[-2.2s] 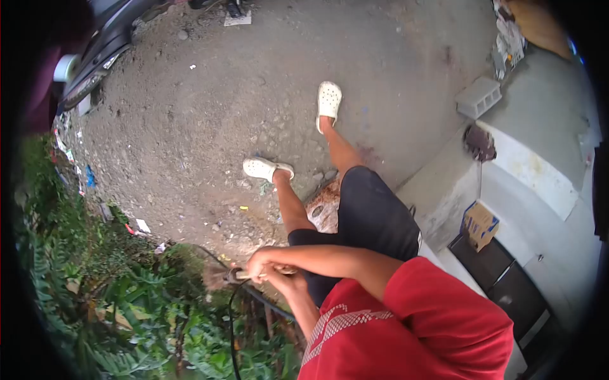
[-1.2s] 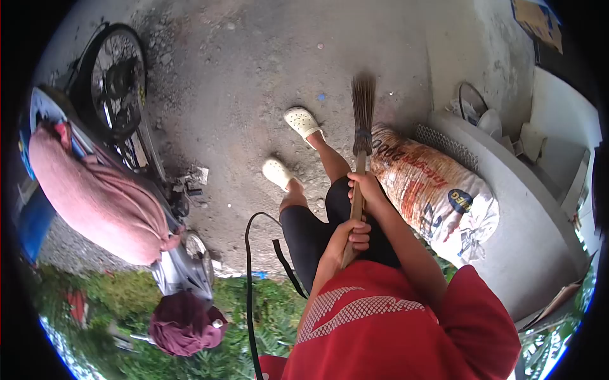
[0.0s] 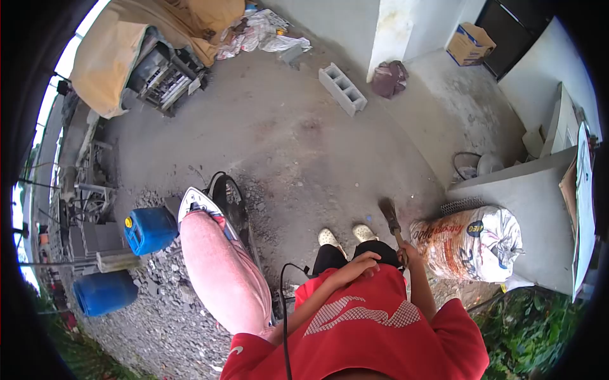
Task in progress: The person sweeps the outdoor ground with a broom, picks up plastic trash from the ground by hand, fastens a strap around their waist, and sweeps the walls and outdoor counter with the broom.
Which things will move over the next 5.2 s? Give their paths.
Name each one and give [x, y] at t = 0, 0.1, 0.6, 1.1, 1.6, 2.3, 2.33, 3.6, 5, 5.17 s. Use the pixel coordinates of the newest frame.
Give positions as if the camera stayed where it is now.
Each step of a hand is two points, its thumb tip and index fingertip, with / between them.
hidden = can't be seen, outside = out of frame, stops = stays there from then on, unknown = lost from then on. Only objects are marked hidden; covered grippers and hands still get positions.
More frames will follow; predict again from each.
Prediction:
stick broom with wooden handle: [393, 224] [391, 224] [382, 197] [372, 168] [361, 139] [304, 68] [303, 65] [320, 35] stops
left hand: [374, 262]/[380, 260] [361, 265]/[368, 263] [313, 232]/[319, 235] [60, 165]/[64, 156] [107, 131]/[111, 140] [221, 97]/[224, 102] [220, 94]/[223, 100] [224, 27]/[227, 33] [196, 37]/[198, 41] [187, 49]/[189, 52]
right hand: [401, 243]/[402, 242] [399, 245]/[400, 245] [387, 246]/[383, 249] [380, 199]/[383, 199] [357, 124]/[360, 123] [302, 36]/[306, 34] [300, 32]/[304, 31] [234, 23]/[236, 25] [216, 27]/[219, 29] [228, 17]/[228, 17]

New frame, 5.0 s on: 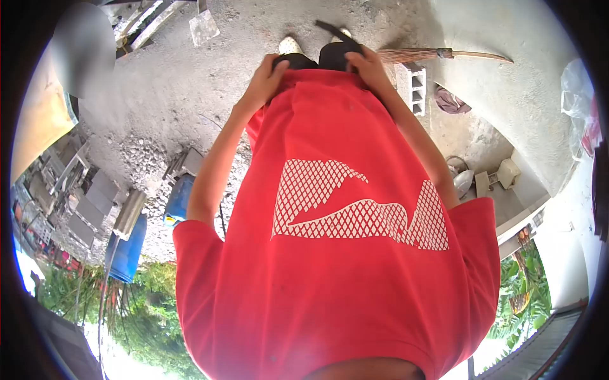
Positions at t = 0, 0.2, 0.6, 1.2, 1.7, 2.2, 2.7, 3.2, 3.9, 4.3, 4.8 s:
left hand: [286, 63]/[285, 63] [253, 85]/[256, 87] [221, 150]/[232, 152] [120, 195]/[151, 161] [337, 52]/[328, 42] [339, 56]/[329, 51] [348, 60]/[343, 56] [355, 66]/[349, 64] [383, 68]/[365, 52] [285, 3]/[294, 12] [291, 20]/[291, 25]
right hand: [350, 53]/[350, 55] [395, 66]/[396, 74] [436, 154]/[430, 156] [561, 206]/[551, 178] [390, 57]/[392, 46] [383, 71]/[390, 64] [394, 83]/[386, 66] [391, 91]/[390, 82] [369, 79]/[371, 63] [404, 69]/[404, 74] [430, 75]/[425, 77]

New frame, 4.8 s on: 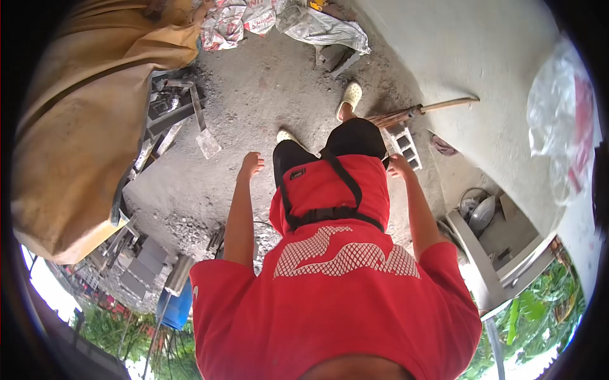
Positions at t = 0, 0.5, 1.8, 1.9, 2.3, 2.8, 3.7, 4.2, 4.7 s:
stick broom with wooden handle: [415, 111] [416, 108] [418, 111] [418, 114] [418, 111] [411, 105] [366, 164] [309, 184] [324, 243]
crumpled translucent plastic trash: [298, 21] [298, 21] [302, 3] [303, 15] [306, 47] [299, 53] [324, 66] [325, 83] [396, 220]
left hand: [257, 154]/[260, 155] [300, 75]/[297, 75] [293, 13]/[291, 16] [292, 28]/[289, 30] [287, 52]/[276, 52] [317, 54]/[309, 52] [321, 66]/[316, 64] [324, 82]/[325, 78] [403, 212]/[404, 208]
right hand: [388, 158]/[387, 159] [434, 108]/[437, 100] [435, 108]/[440, 107] [436, 111]/[442, 110] [434, 107]/[440, 106] [428, 99]/[432, 99] [361, 176]/[371, 173] [282, 211]/[282, 207] [313, 259]/[318, 255]

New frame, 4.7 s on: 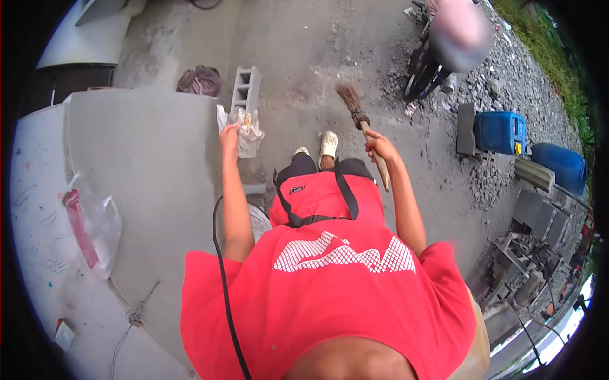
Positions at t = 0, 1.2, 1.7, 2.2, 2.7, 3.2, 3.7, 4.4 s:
stick broom with wooden handle: [360, 117] outside outside outside outside outside outside hidden
crumpled translucent plastic trash: [245, 130] outside outside hidden hidden hidden hidden hidden
left hand: [237, 125]/[236, 125] outside outside unknown
right hand: [366, 145]/[366, 130] outside outside outside outside outside outside outside

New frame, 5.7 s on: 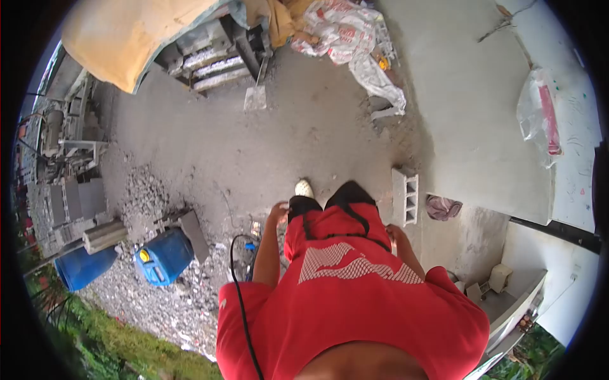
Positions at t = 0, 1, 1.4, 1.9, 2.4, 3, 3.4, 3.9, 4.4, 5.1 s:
stick broom with wooden handle: [393, 245] [376, 142] [386, 140] [397, 153] [376, 205] hidden hidden hidden [481, 246] [493, 247]
left hand: [288, 210]/[288, 202] [313, 202]/[313, 203] [302, 175]/[302, 177] [306, 171]/[303, 173] [288, 146]/[288, 149] [323, 165]/[324, 167] [351, 160]/[351, 161] [403, 187]/[400, 187] [472, 243]/[456, 257] [496, 233]/[482, 235]
right hand: [387, 226]/[386, 229] [374, 138]/[377, 138] [384, 136]/[385, 139] [396, 162]/[396, 164] [355, 242]/[354, 245] [335, 269]/[332, 272] [349, 265]/[348, 268] [361, 260]/[362, 264] [437, 311]/[439, 301] [473, 242]/[469, 246]

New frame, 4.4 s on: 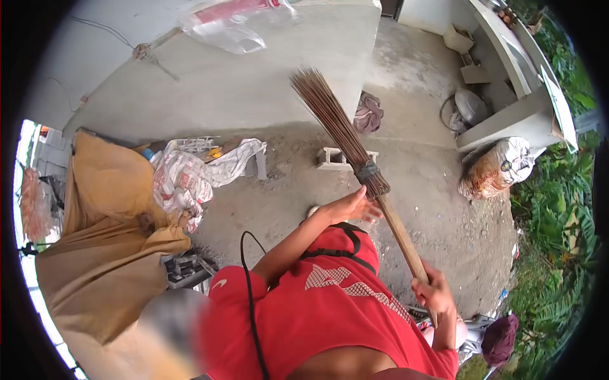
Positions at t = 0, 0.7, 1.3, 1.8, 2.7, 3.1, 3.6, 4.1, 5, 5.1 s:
stick broom with wooden handle: [369, 176] [369, 168] [374, 166] [359, 159] [287, 114] [349, 113] [337, 98] [359, 124] [425, 126] [439, 146]
clear plastic bag with pink item: [236, 19] [236, 19] [235, 17] [231, 18] [190, 27] [200, 28] stops
left hand: [362, 186]/[380, 199] [348, 165]/[352, 176] outside outside [202, 24]/[191, 22] [342, 77]/[367, 90] [338, 73]/[351, 80] [354, 94]/[366, 98] [423, 106]/[422, 113] [443, 130]/[439, 134]
right hand: [411, 281]/[411, 259] [345, 214]/[351, 218] [365, 210]/[373, 212] [349, 199]/[357, 200] [288, 151]/[297, 152] [333, 162]/[333, 169] [333, 163]/[342, 151] [366, 206]/[372, 171] [415, 187]/[418, 165] [422, 203]/[428, 181]

